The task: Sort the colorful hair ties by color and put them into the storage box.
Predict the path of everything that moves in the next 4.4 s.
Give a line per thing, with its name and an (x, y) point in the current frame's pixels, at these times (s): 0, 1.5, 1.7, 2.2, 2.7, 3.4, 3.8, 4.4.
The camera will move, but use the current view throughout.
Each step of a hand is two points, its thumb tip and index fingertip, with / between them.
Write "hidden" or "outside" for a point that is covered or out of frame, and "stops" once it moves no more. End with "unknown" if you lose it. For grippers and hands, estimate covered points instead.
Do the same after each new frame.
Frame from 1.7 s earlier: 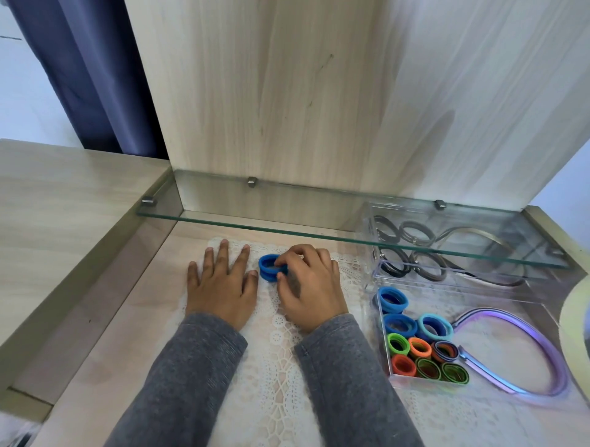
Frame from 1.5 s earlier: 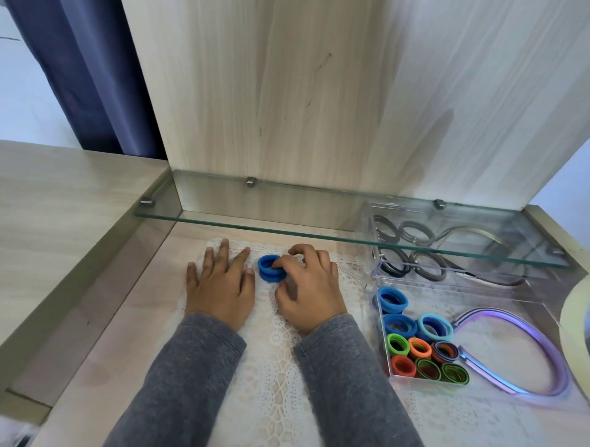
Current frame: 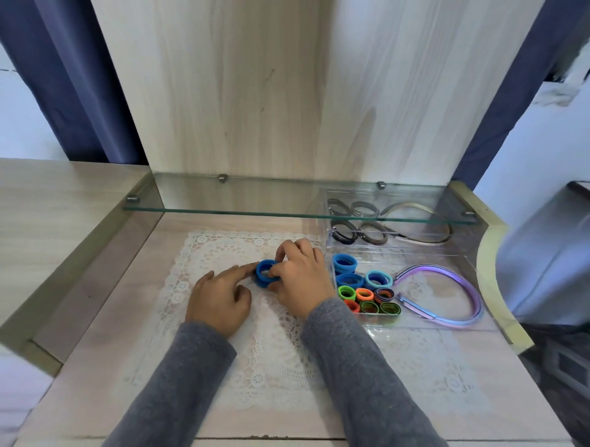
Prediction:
stack of blue hair ties: (267, 273) (389, 255) (386, 257) (386, 262) (375, 262) stops
left hand: (241, 284)/(258, 260) (350, 271)/(366, 258) (351, 277)/(365, 266) (346, 272)/(360, 263) (333, 261)/(345, 257) (332, 257)/(344, 256) (331, 256)/(343, 256) (334, 268)/(341, 278)
right hand: (267, 277)/(265, 265) (395, 260)/(385, 254) (392, 264)/(381, 258) (406, 266)/(386, 259) (410, 264)/(402, 258) (396, 265)/(386, 263) (394, 263)/(384, 262) (405, 273)/(391, 275)

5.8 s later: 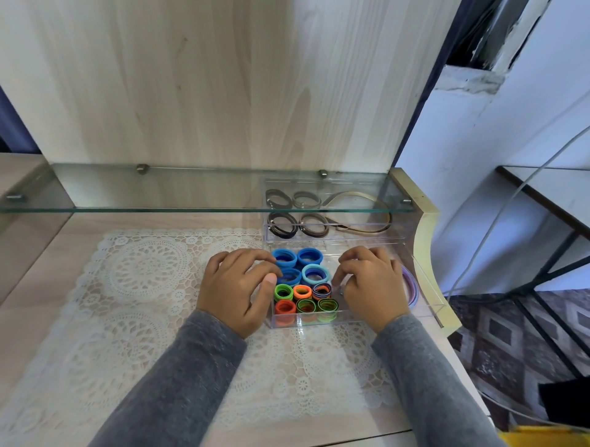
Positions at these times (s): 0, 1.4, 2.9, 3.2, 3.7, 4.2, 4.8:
stack of blue hair ties: (310, 257) (310, 257) (306, 255) (304, 244) hidden hidden hidden
clear plastic storage drawer: (342, 286) (342, 286) (344, 276) (339, 266) (333, 244) (329, 232) (328, 232)
left hand: (267, 270)/(276, 276) (272, 307)/(270, 281) (272, 301)/(267, 270) (270, 285)/(265, 258) (268, 261)/(264, 252) (269, 249)/(258, 239) (263, 240)/(262, 220)
right hand: (347, 274)/(332, 279) (365, 289)/(352, 288) (376, 301)/(419, 277) (368, 289)/(410, 270) (356, 264)/(402, 250) (349, 250)/(388, 242) (343, 236)/(391, 234)

